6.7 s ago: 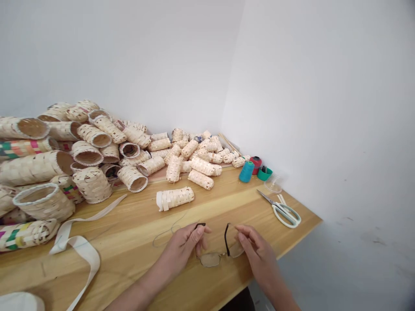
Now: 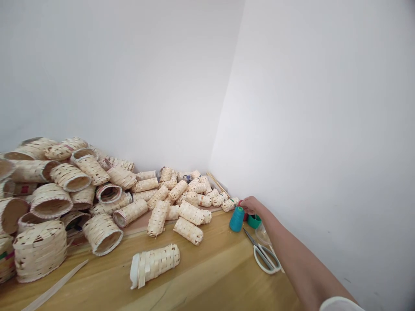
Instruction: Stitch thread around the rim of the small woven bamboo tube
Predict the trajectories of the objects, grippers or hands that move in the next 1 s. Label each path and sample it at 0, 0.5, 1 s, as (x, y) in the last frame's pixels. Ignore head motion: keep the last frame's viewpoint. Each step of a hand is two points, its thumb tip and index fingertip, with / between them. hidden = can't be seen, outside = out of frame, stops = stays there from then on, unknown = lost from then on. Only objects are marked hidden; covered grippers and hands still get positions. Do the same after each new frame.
right hand: (237, 198)/(239, 198) (222, 207)/(223, 202) (192, 303)/(184, 297)

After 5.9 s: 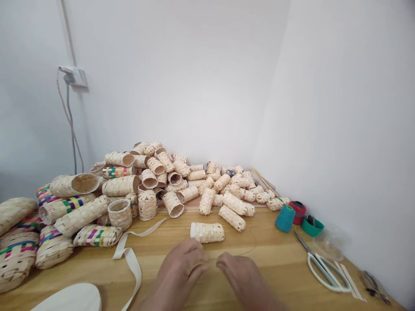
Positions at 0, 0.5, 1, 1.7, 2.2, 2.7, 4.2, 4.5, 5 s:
small woven bamboo tube with white rim: (207, 232) (204, 233) (196, 219) (207, 263) (203, 260) (200, 260) (199, 259) (199, 259) (197, 262)
needle with thin thread: (215, 260) (219, 252) (263, 218) (217, 247) (216, 245) (215, 243) hidden hidden hidden
left hand: (206, 262)/(207, 268) (200, 228)/(198, 233) (190, 232)/(197, 236) (206, 272)/(196, 267) (211, 265)/(214, 260) (207, 255)/(207, 257) (200, 243)/(202, 228) (200, 248)/(209, 240) (202, 246)/(202, 257)
right hand: (224, 260)/(223, 273) (219, 223)/(218, 232) (270, 206)/(276, 200) (222, 250)/(211, 240) (214, 257)/(215, 261) (218, 247)/(209, 240) (215, 247)/(211, 251) (216, 249)/(211, 254) (213, 255)/(211, 255)

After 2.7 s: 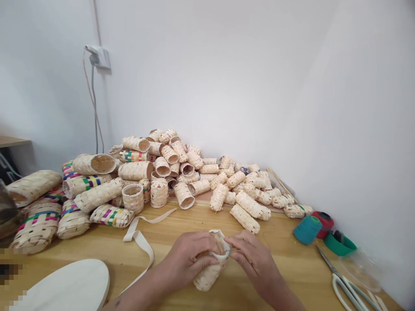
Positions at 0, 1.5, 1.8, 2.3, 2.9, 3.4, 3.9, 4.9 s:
left hand: (220, 259)/(220, 261) (213, 244)/(216, 228) (214, 251)/(223, 243) (217, 250)/(215, 259) (213, 249)/(219, 246) (220, 258)/(222, 258) (218, 257)/(222, 250) (206, 239)/(209, 248)
right hand: (233, 253)/(223, 242) (230, 252)/(224, 255) (231, 255)/(225, 259) (228, 261)/(225, 260) (223, 260)/(218, 263) (224, 257)/(221, 261) (224, 258)/(221, 262) (223, 265)/(219, 268)

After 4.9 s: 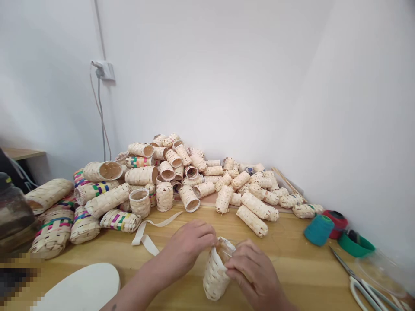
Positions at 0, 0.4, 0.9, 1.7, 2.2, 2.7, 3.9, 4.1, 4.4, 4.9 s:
small woven bamboo tube with white rim: (218, 270) (211, 262) (227, 276) (226, 277) (225, 280) (226, 280) (221, 274) (221, 274) (221, 275) (222, 265)
left hand: (212, 242)/(216, 251) (214, 242)/(219, 252) (220, 250)/(224, 259) (219, 250)/(225, 262) (221, 251)/(221, 266) (226, 265)/(231, 267) (222, 254)/(217, 261) (224, 255)/(220, 262) (229, 262)/(229, 264) unknown
right hand: (230, 269)/(227, 272) (227, 269)/(225, 274) (241, 262)/(237, 267) (238, 263)/(237, 271) (235, 267)/(234, 275) (236, 264)/(235, 272) (244, 251)/(235, 243) (238, 260)/(229, 255) (237, 261)/(231, 259) (242, 253)/(234, 248)

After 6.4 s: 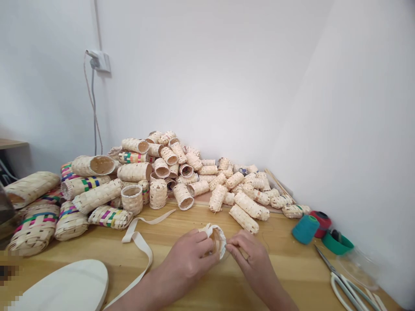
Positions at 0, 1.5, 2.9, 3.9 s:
small woven bamboo tube with white rim: (214, 244) (210, 255) (208, 263) (209, 257)
needle with thin thread: (229, 244) (229, 241) (225, 246) (221, 248)
left hand: (219, 258)/(217, 260) (218, 252)/(217, 258) (210, 245)/(213, 250) (210, 244)/(214, 250)
right hand: (229, 245)/(228, 252) (235, 253)/(230, 261) (236, 247)/(228, 239) (229, 248)/(220, 245)

